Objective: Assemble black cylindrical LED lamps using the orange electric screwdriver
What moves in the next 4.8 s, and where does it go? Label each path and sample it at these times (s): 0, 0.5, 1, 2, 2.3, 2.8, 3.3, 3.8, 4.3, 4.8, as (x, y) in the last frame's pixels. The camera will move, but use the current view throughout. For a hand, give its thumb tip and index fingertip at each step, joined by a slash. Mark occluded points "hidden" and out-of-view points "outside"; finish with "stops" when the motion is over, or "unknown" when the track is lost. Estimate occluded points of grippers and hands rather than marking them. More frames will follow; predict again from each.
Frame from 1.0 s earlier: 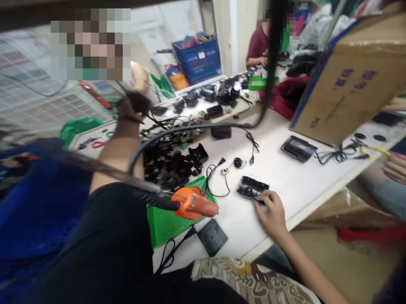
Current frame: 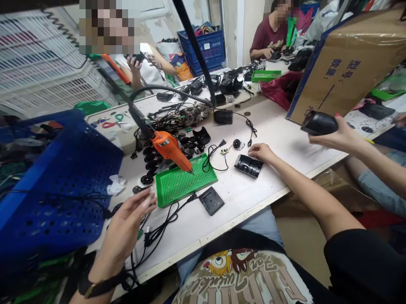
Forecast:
clear sheet of black round pads: (168, 152) (168, 152) (168, 152) (168, 157) (171, 154) (164, 165) (171, 183) (170, 188) (167, 194) (181, 197)
left hand: (151, 197)/(150, 190) (151, 202)/(153, 196) (157, 205)/(161, 200) (162, 158)/(158, 163) (135, 152)/(133, 159) (138, 192)/(144, 200) (155, 210)/(164, 211) (157, 215)/(159, 214) (145, 221)/(144, 218) (156, 228)/(147, 222)

